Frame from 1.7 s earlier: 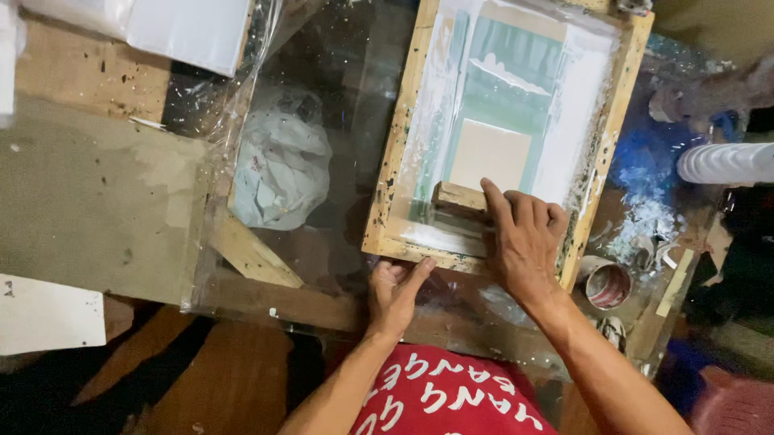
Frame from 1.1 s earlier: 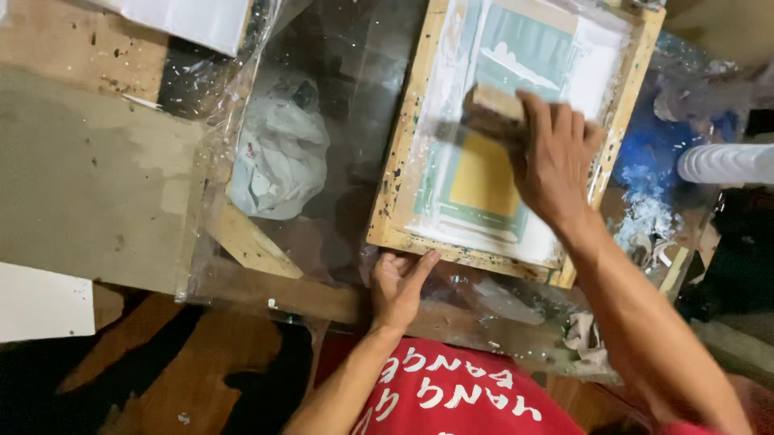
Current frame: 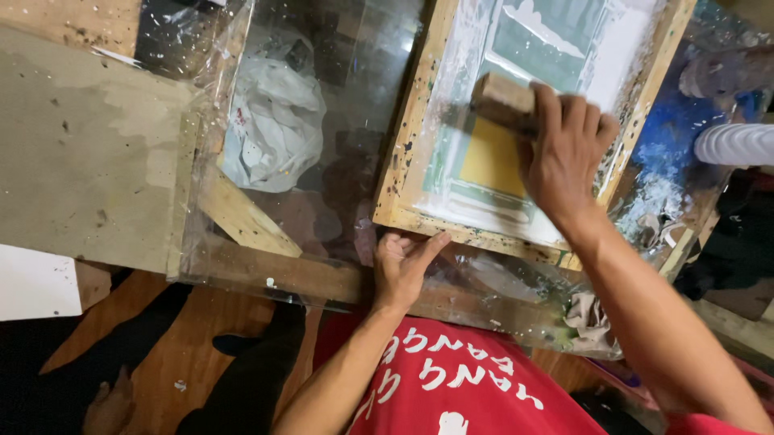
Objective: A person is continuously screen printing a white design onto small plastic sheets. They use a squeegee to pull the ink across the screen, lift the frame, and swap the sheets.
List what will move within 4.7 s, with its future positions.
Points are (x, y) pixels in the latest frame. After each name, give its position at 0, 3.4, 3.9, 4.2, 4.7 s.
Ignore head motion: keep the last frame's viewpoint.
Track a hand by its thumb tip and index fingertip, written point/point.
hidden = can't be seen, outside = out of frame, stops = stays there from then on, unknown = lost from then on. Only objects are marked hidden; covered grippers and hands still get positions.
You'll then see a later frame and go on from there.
wooden squeegee: (522, 106) outside (599, 13) (551, 52) (520, 222)
wooden screen printing frame: (532, 103) (623, 82) (555, 98) (549, 103) (545, 106)
left hand: (447, 247)/(437, 250) (311, 227)/(267, 193) (458, 293)/(428, 269) (463, 284)/(428, 260) (451, 271)/(426, 264)
right hand: (526, 136)/(537, 96) (706, 181)/(748, 188) (602, 44)/(610, 14) (564, 77)/(566, 52) (529, 250)/(527, 214)

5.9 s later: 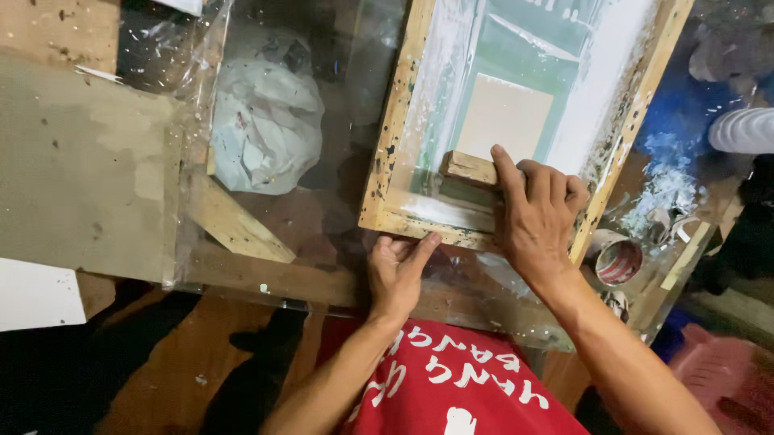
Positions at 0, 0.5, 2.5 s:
wooden squeegee: (493, 175) (538, 25) hidden
wooden screen printing frame: (522, 91) (518, 101) (616, 66)
left hand: (438, 246)/(419, 244) (442, 245)/(424, 248) (496, 246)/(482, 211)
right hand: (504, 194)/(499, 155) (530, 80)/(546, 18) unknown

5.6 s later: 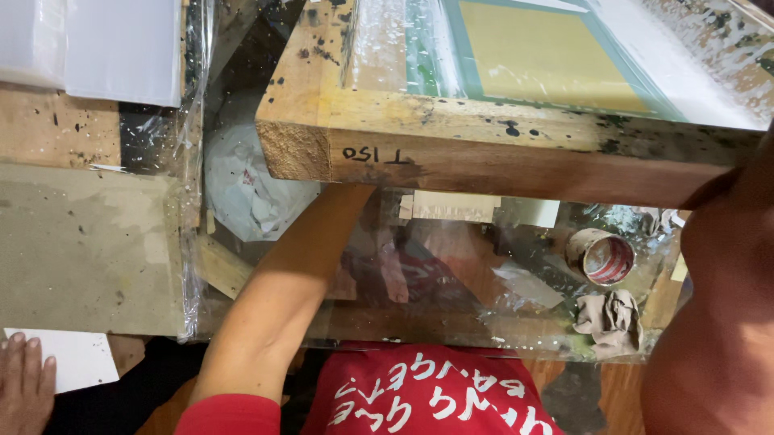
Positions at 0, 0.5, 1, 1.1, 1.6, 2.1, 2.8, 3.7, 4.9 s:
wooden squeegee: hidden hidden outside (756, 82) (538, 207) (479, 51) (460, 231) (454, 202) (452, 188)
wooden screen printing frame: hidden hidden (552, 68) (539, 77) (492, 107) (487, 112) (479, 111) (476, 111) (469, 116)
small plastic sheet with white print: hidden hidden (265, 195) (204, 219) (159, 285) (159, 285) hidden hidden hidden
left hand: (349, 126)/(358, 131) (362, 210)/(356, 181) (172, 183)/(166, 175) (103, 213)/(96, 208) (437, 327)/(403, 277) (433, 305)/(407, 283) (431, 302)/(400, 296) (421, 271)/(408, 265) (427, 263)/(416, 269)

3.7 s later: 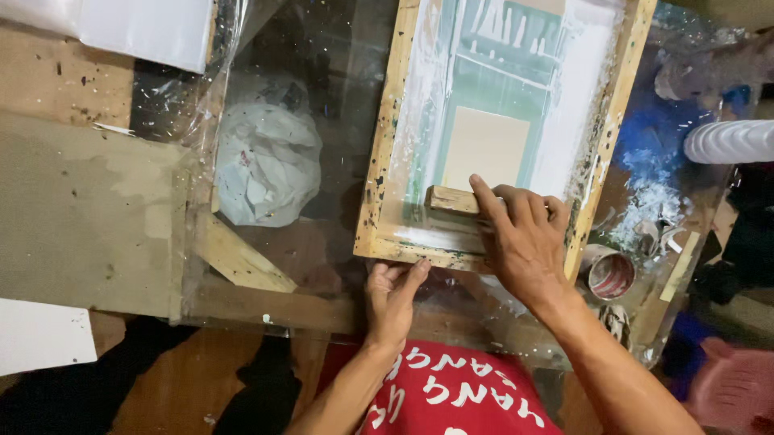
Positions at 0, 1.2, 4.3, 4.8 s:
wooden screen printing frame: (503, 118) (496, 122) (577, 43) (593, 51)
left hand: (430, 271)/(416, 264) (437, 264)/(423, 269) (466, 99)/(450, 112) (449, 138)/(452, 152)
right hand: (491, 222)/(477, 188) (486, 205)/(477, 174) outside unknown

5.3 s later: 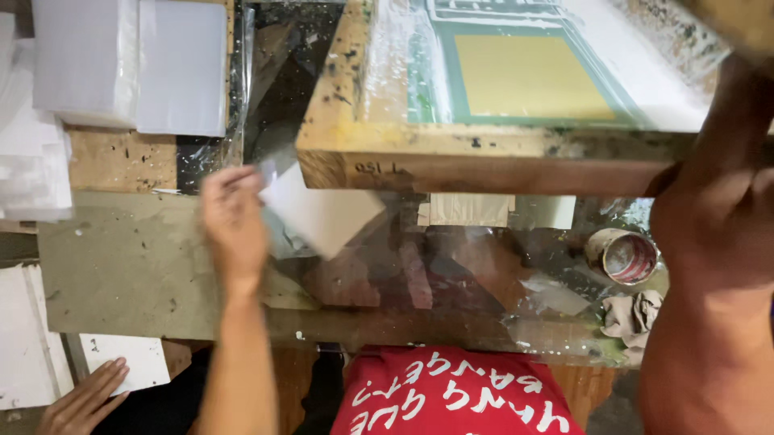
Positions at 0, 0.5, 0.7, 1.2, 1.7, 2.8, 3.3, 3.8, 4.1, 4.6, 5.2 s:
wooden squeegee: (740, 24) (568, 207) (529, 165) outside (449, 83) (503, 115) (488, 252) (468, 99) (470, 120) (462, 205) (463, 107)
wooden screen printing frame: (526, 66) (500, 113) (492, 132) (492, 136) (485, 131) (479, 121) (478, 132) stops
small plastic sheet with white print: (321, 208) (230, 252) (230, 252) (230, 252) (230, 252) (230, 252) (230, 252) (230, 252) (230, 252) (230, 252) hidden
left hand: (250, 189)/(247, 178) (408, 309)/(381, 291) (447, 314)/(425, 298) (446, 306)/(423, 282) (443, 309)/(421, 292) (438, 301)/(423, 275) (441, 301)/(423, 283) (443, 300)/(420, 296) (433, 285)/(421, 287) (432, 273)/(426, 268) (433, 274)/(429, 274)
right hand: (712, 111)/(750, 84) (608, 248)/(612, 208) (556, 183)/(550, 152) (457, 17)/outside (467, 86)/(457, 78) (516, 128)/(511, 115) (514, 268)/(493, 240) (488, 111)/(471, 89) (497, 146)/(478, 107) (481, 219)/(461, 185) (485, 143)/(469, 94)

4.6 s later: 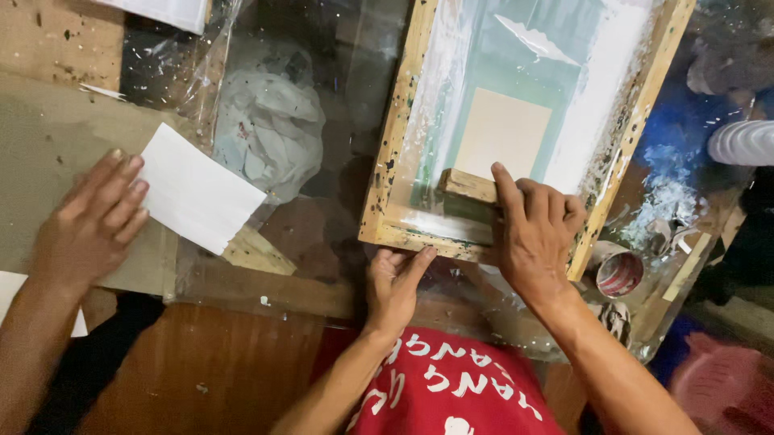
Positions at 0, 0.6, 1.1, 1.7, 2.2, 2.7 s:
wooden squeegee: (490, 192) (522, 78) (491, 157) (509, 117) (590, 154) outside
wooden screen printing frame: (520, 103) (518, 108) (516, 112) (519, 116) (554, 106) outside
left hand: (432, 257)/(423, 248) (431, 257)/(423, 254) (433, 257)/(422, 252) (437, 259)/(418, 278) (457, 300)/(448, 281) (468, 83)/(458, 103)
right hand: (504, 211)/(499, 170) (529, 127)/(539, 65) (502, 187)/(503, 142) (517, 138)/(525, 102) (600, 171)/(624, 137) outside

